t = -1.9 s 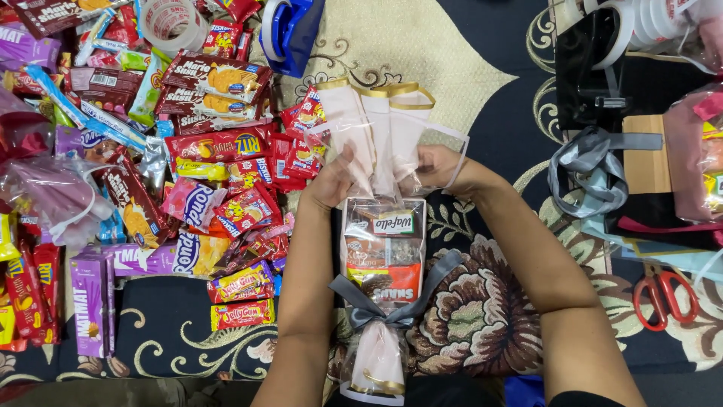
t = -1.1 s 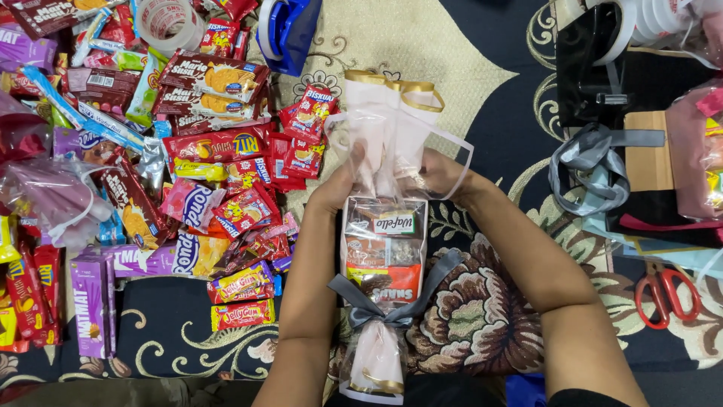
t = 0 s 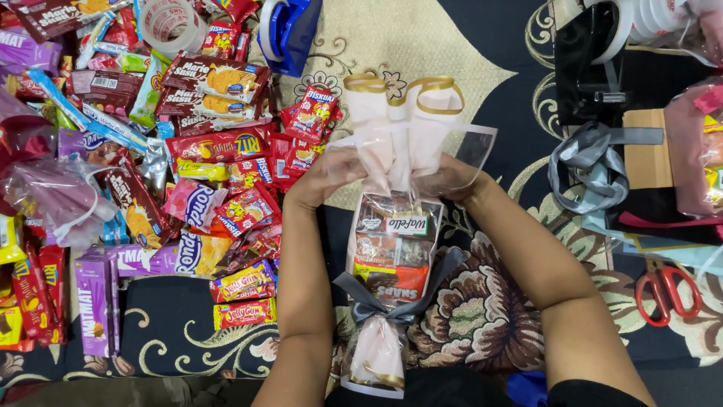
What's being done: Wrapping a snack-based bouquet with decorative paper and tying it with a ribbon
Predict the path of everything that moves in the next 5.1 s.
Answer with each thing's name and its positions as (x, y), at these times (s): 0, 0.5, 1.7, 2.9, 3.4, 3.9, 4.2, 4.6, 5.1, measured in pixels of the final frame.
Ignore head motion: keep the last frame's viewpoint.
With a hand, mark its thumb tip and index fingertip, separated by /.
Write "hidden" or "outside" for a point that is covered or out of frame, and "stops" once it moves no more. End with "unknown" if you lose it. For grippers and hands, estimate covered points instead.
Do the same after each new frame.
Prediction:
candy-shaped snack bouquet in pale pink and clear wrap with grey bow: (392, 239) (392, 237) (387, 237) (395, 236) (383, 224) (384, 222) (387, 221) (386, 218) (380, 217)
left hand: (354, 176)/(362, 163) (375, 182)/(377, 164) (373, 177)/(379, 158) (386, 181)/(397, 148) (370, 167)/(369, 136) (377, 168)/(376, 135) (379, 163)/(378, 133) (373, 171)/(374, 129) (364, 139)/(364, 148)
right hand: (415, 187)/(395, 173) (411, 188)/(388, 157) (412, 192)/(401, 176) (460, 118)/(467, 115) (445, 149)/(444, 144) (399, 168)/(405, 158) (387, 177)/(396, 153) (400, 153)/(401, 141) (391, 170)/(397, 154)

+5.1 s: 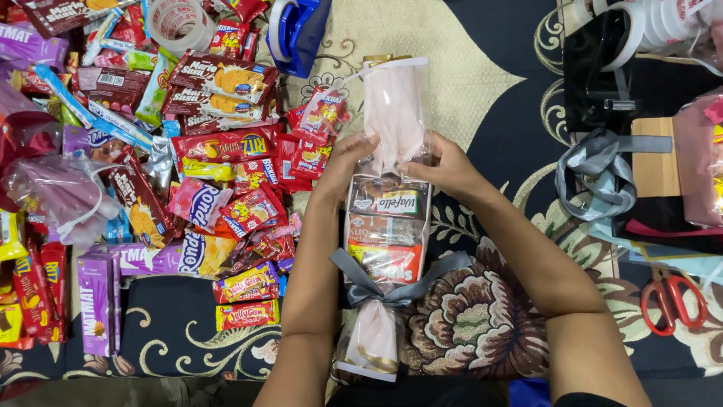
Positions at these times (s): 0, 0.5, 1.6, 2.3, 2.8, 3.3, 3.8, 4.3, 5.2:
left hand: (372, 140)/(371, 149) (386, 142)/(383, 151) (385, 176)/(377, 167) (376, 157)/(369, 136) (380, 165)/(369, 159) (379, 166)/(370, 155) (386, 171)/(379, 153) (387, 172)/(380, 161) (379, 173)/(383, 139)
right hand: (399, 171)/(405, 156) (402, 171)/(410, 152) (398, 169)/(406, 149) (403, 167)/(407, 149) (405, 171)/(406, 155) (404, 176)/(405, 159) (402, 176)/(407, 162) (398, 173)/(405, 160) (417, 179)/(409, 169)

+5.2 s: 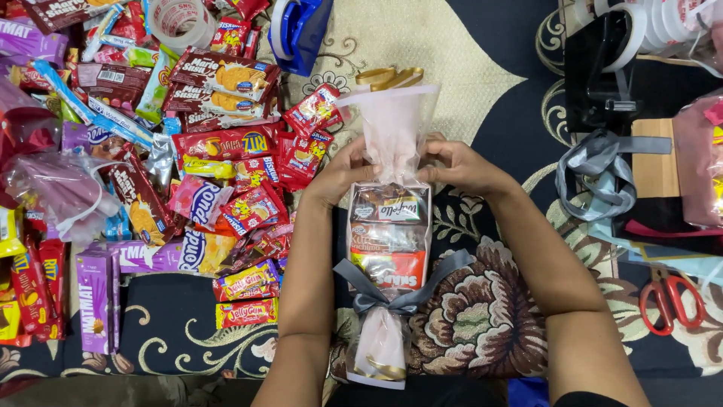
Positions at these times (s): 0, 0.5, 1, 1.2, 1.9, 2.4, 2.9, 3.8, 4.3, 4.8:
left hand: (379, 173)/(384, 139) (378, 174)/(380, 141) (376, 166)/(373, 143) (376, 169)/(376, 142) (359, 168)/(360, 141) (368, 156)/(367, 132) (382, 161)/(372, 150) (392, 154)/(382, 157) (385, 157)/(373, 162) (389, 169)/(379, 165)
right hand: (418, 179)/(410, 169) (407, 165)/(414, 155) (413, 170)/(417, 153) (412, 168)/(410, 160) (416, 162)/(416, 164) (408, 169)/(408, 152) (406, 161)/(421, 145) (416, 164)/(415, 155) (415, 160)/(409, 158) (410, 162)/(413, 155)

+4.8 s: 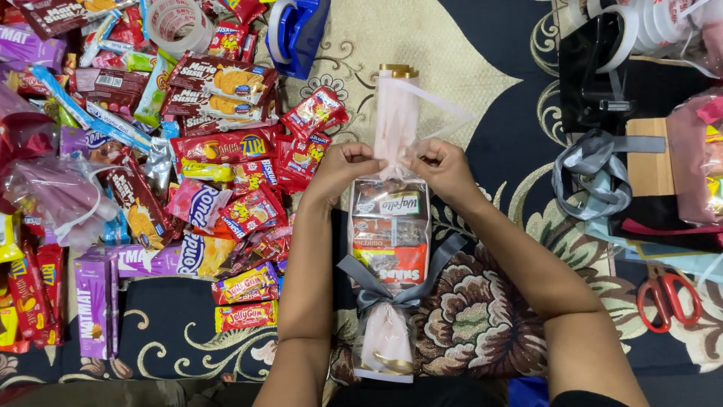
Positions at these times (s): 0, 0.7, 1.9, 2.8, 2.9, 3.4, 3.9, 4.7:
candy-shaped snack bouquet in pale pink and clear wrap with grey bow: (390, 219) (389, 225) (400, 224) (405, 225) (403, 224) (397, 214) stops
long grey satin ribbon: (595, 170) (595, 170) (595, 170) (576, 161) (564, 161) (561, 129) (376, 163) (366, 166)
left hand: (385, 169)/(375, 165) (390, 177)/(386, 160) (409, 175)/(410, 158) (415, 174)/(388, 172) (411, 169)/(386, 170) (392, 159)/(372, 161) (393, 158)/(377, 160) (394, 165)/(377, 159)
right hand: (406, 162)/(409, 155) (397, 170)/(411, 157) (424, 171)/(427, 160) (562, 173)/(561, 171) (580, 160)/(579, 156) (604, 81)/(615, 51) (418, 161)/(410, 162) (384, 163)/(380, 160)

